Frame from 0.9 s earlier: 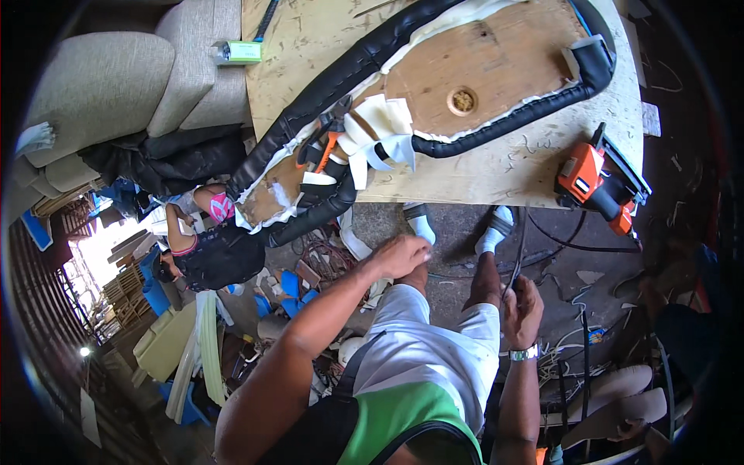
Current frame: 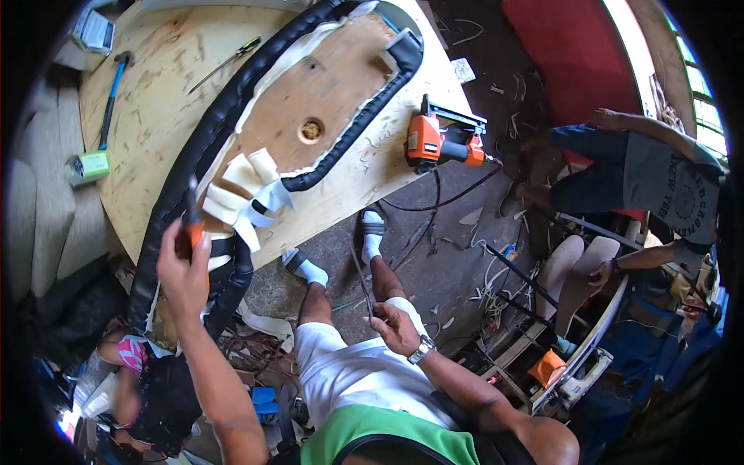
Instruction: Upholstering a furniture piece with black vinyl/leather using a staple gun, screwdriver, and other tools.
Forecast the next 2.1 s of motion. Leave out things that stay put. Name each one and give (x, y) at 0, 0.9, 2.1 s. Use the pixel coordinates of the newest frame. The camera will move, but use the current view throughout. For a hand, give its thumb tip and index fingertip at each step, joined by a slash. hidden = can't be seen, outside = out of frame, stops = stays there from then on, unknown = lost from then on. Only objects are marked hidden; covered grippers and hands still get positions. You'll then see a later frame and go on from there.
orange and black pliers: (194, 221) (361, 163) (363, 186)
long thin dark screwdriver: (364, 287) (385, 307) (384, 228)
left hand: (205, 238)/(186, 219) (356, 181)/(348, 146) (285, 294)/(282, 260)
right hand: (372, 320)/(373, 309) (382, 331)/(376, 328) (366, 275)/(362, 260)

